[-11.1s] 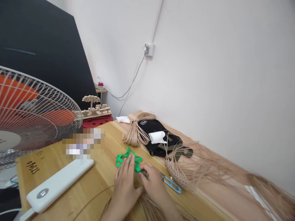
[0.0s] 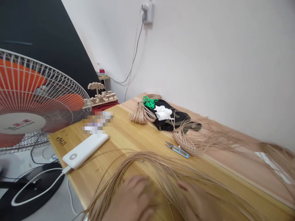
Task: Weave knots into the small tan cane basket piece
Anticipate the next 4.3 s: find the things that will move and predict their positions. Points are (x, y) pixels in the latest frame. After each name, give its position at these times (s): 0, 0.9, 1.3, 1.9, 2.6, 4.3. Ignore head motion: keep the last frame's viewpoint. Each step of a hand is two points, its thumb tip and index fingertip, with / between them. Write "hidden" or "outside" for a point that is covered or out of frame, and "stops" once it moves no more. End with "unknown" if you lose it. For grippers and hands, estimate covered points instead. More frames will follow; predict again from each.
bundle of long tan cane strands: (145, 158) (141, 156) (141, 156) (183, 139) (185, 132) (181, 164)
left hand: (158, 208)/(162, 198) (125, 162)/(133, 160) (128, 164)/(136, 161) (174, 179)/(166, 178) (142, 172)/(130, 152) (135, 165)/(134, 175)
right hand: (181, 193)/(175, 185) (146, 167)/(142, 161) (149, 162)/(146, 151) (188, 140)/(186, 142) (196, 142)/(191, 144) (219, 154)/(219, 161)

